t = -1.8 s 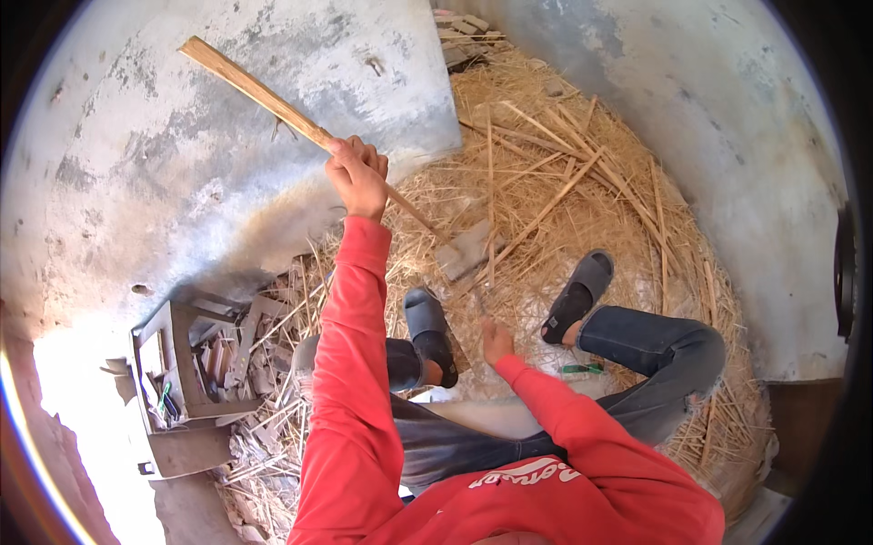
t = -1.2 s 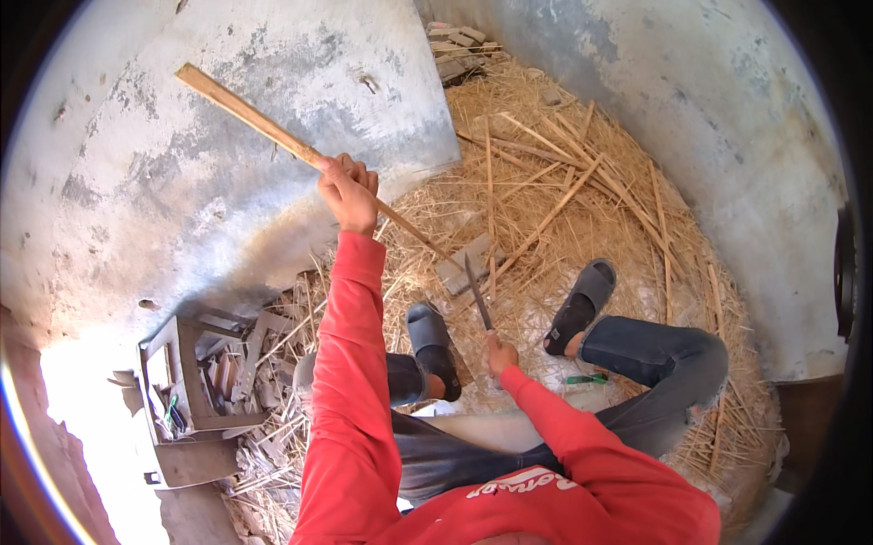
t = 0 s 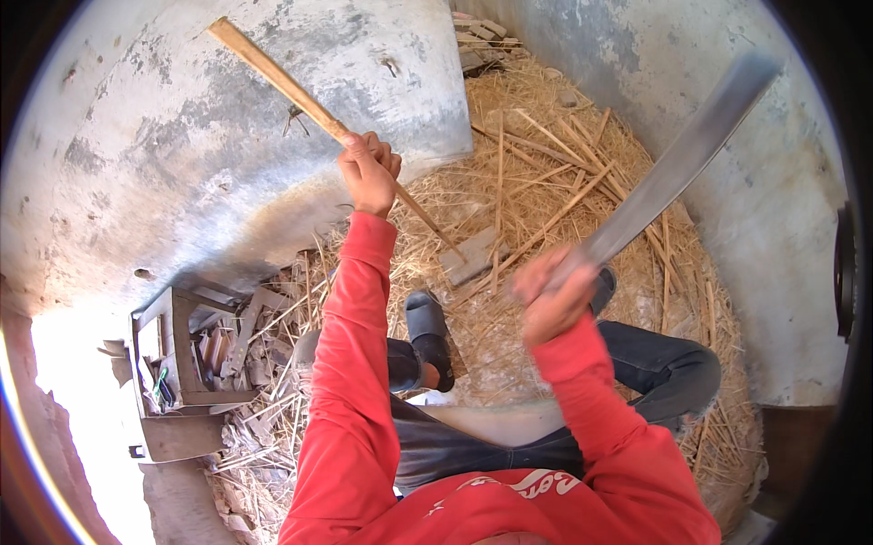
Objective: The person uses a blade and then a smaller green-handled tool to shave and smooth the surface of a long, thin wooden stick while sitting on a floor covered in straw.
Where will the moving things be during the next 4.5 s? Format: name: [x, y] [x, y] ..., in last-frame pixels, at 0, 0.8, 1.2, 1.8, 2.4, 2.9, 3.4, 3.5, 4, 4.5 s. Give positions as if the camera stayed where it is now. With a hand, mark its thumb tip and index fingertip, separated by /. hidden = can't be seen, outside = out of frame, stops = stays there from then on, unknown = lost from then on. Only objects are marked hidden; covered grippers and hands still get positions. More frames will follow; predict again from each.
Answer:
long thin wooden stick: [381, 174] [398, 164] [403, 160] [373, 176] [364, 192] [353, 202] [353, 207] [334, 218] [423, 214] [521, 223]
long machete blade: [641, 207] [500, 294] [481, 296] [481, 303] [483, 299] [483, 296] [491, 287] [501, 268] [647, 185] [699, 129]
left hand: [340, 133]/[367, 165] [367, 113]/[387, 149] [374, 115]/[394, 152] [331, 135]/[356, 166] [321, 152]/[348, 181] [304, 169]/[331, 192] [297, 172]/[331, 194] [274, 194]/[310, 207] [261, 259]/[282, 254] [375, 193]/[342, 169]
right hand: [584, 260]/[542, 271] [495, 332]/[492, 350] [491, 329]/[493, 337] [489, 335]/[495, 346] [492, 332]/[497, 341] [493, 336]/[498, 344] [494, 322]/[502, 333] [492, 318]/[500, 323] [587, 194]/[588, 196] [592, 154]/[622, 166]

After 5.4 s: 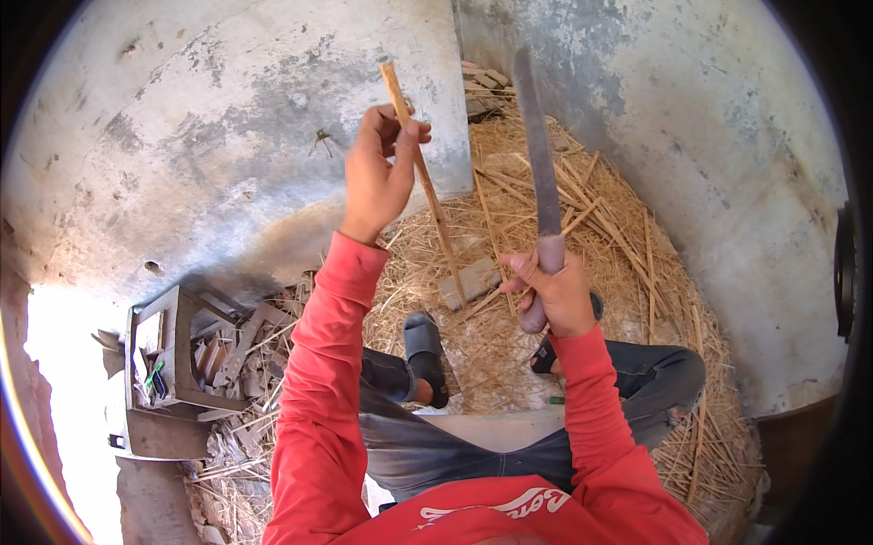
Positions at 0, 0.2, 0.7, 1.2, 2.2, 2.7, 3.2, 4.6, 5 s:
long thin wooden stick: [434, 204] [439, 209] [436, 202] [449, 188] [432, 193] [430, 206] stops
long machete blade: [543, 184] [514, 197] [485, 241] [502, 266] [482, 309] [534, 229] [633, 131] [618, 149] [532, 212]
left hand: [414, 123]/[411, 117] [397, 86]/[411, 94] [375, 40]/[397, 77] [417, 38]/[434, 79] [368, 50]/[385, 92] [376, 59]/[399, 81] [400, 64]/[396, 77] [394, 59]/[392, 70] [380, 61]/[380, 71]
right hand: [519, 255]/[524, 266] [519, 271]/[522, 287] [517, 295]/[512, 327] [533, 301]/[524, 338] [489, 327]/[484, 350] [546, 283]/[534, 310] [635, 199]/[597, 233] [631, 219]/[586, 252] [556, 279]/[538, 306]

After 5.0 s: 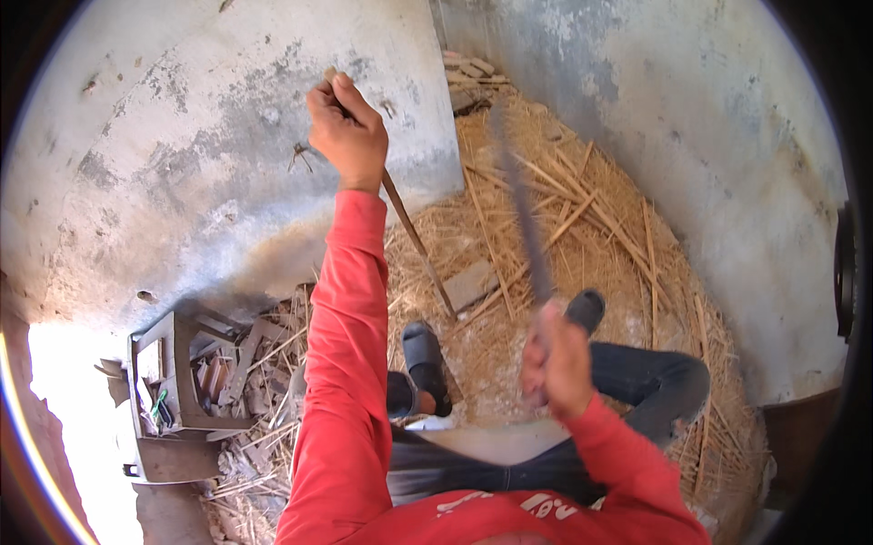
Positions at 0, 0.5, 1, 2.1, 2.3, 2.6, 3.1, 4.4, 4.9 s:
long thin wooden stick: [413, 234] [415, 240] [416, 242] [419, 242] [408, 249] [396, 252] [377, 258] [403, 254] [404, 260]
long machete blade: [529, 234] [487, 273] [503, 349] [485, 320] [487, 341] [461, 255] [449, 322] [495, 300] [476, 357]
left hand: [345, 75]/[346, 85] [336, 84]/[337, 98] [334, 85]/[337, 93] [332, 102]/[342, 119] [299, 116]/[311, 131] [287, 124]/[296, 138] [254, 143]/[275, 155] [262, 129]/[301, 164] [271, 148]/[312, 181]
right hand: [557, 309]/[538, 338] [513, 337]/[506, 364] [503, 372]/[499, 391] [497, 356]/[496, 369] [494, 375]/[499, 391] [485, 335]/[484, 352] [467, 358]/[474, 374] [513, 341]/[516, 365] [485, 374]/[487, 388]

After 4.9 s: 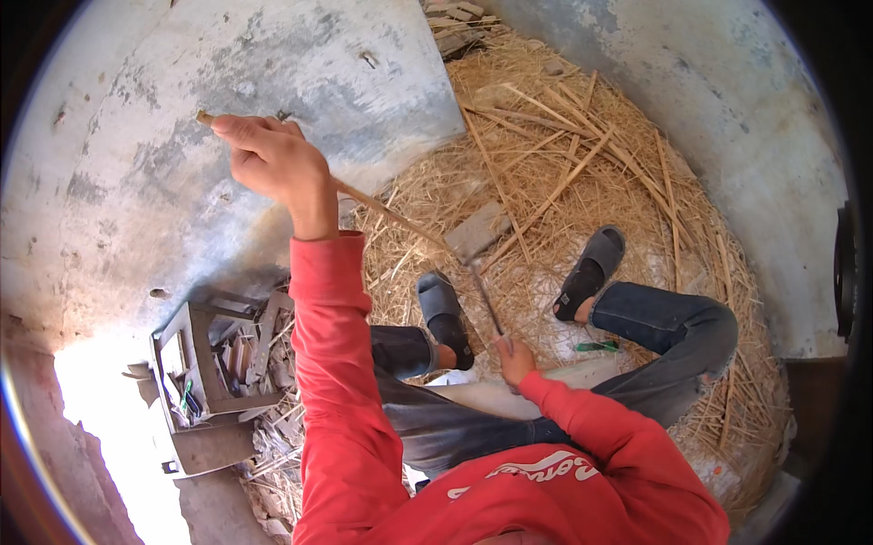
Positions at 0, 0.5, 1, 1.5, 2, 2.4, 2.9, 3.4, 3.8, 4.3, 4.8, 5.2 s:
long thin wooden stick: [385, 211] [377, 192] [365, 184] [374, 155] [375, 130] [374, 126] [365, 128] [362, 139] [352, 146] [359, 142] [356, 144] [352, 151]
long machete blade: [488, 305] [516, 223] [493, 246] [494, 156] [492, 208] [478, 269] [493, 273] [523, 222] [509, 187] [525, 201] [489, 257] [498, 283]
left hand: [223, 123]/[274, 147] [309, 173]/[360, 168] [303, 139]/[346, 166] [340, 112]/[370, 137] [350, 86]/[373, 106] [349, 82]/[372, 103] [337, 87]/[360, 106] [328, 99]/[352, 115] [315, 107]/[341, 123] [322, 101]/[348, 119] [314, 103]/[342, 120] [306, 112]/[334, 131]
right hand: [499, 322]/[503, 337] [524, 287]/[524, 304] [509, 305]/[514, 319] [523, 210]/[511, 244] [513, 249]/[513, 277] [503, 285]/[501, 303] [501, 298]/[505, 305] [500, 288]/[496, 289] [517, 253]/[509, 272] [527, 263]/[519, 283] [501, 308]/[503, 323] [504, 312]/[506, 321]

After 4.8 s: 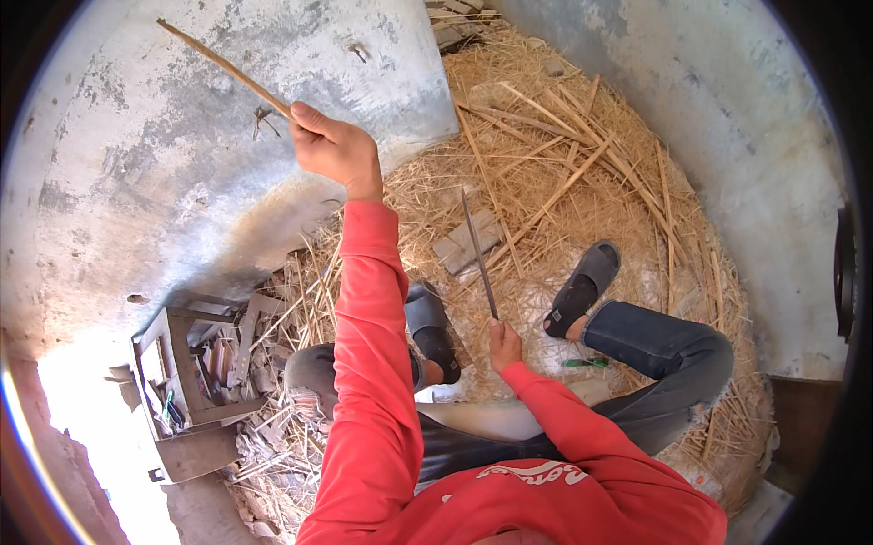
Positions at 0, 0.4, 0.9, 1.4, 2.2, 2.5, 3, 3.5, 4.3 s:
long thin wooden stick: [344, 155] [338, 162] [335, 165] [339, 167] [375, 159] [360, 168] [346, 174] [351, 167] [361, 158]
long machete blade: [483, 270] [490, 296] [487, 292] [492, 287] [520, 218] [579, 204] [495, 273] [497, 303] [494, 290]
left hand: [294, 105]/[328, 125] [285, 115]/[318, 137] [286, 120]/[320, 141] [288, 120]/[322, 139] [321, 111]/[356, 141] [297, 128]/[337, 152] [285, 136]/[325, 158] [296, 124]/[333, 146] [308, 111]/[344, 138]
right hand: [493, 324]/[494, 338] [495, 327]/[497, 335] [498, 331]/[502, 340] [502, 322]/[506, 335] [539, 270]/[531, 300] [535, 279]/[517, 286] [509, 317]/[513, 328] [501, 327]/[507, 337] [504, 329]/[510, 337]

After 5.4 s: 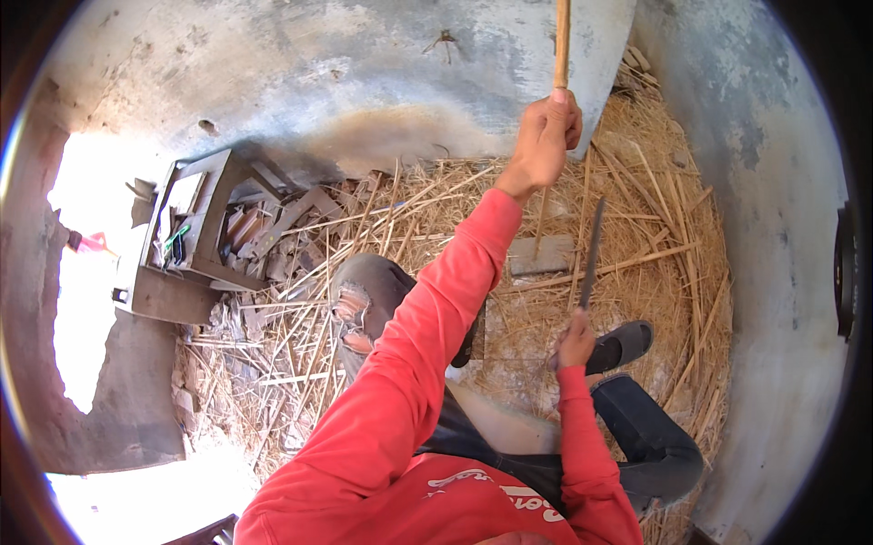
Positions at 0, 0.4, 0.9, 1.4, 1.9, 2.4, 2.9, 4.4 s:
long thin wooden stick: [554, 150] [565, 156] [537, 135] [555, 137] [554, 136] [548, 133] [540, 129] [540, 133]
long machete blade: [591, 268] [645, 261] [683, 221] [650, 203] [590, 222] [558, 253] [561, 265] [542, 304]
left hand: [558, 85]/[562, 129] [567, 87]/[569, 138] [510, 68]/[525, 117] [536, 69]/[541, 117] [529, 68]/[542, 114] [526, 63]/[535, 110] [518, 64]/[528, 111] [511, 64]/[526, 111]
right hand: [582, 313]/[567, 328] [589, 316]/[570, 328] [647, 273]/[615, 289] [627, 269]/[604, 289] [574, 285]/[560, 298] [546, 306]/[540, 315] [539, 318]/[535, 329] [534, 337]/[533, 348]

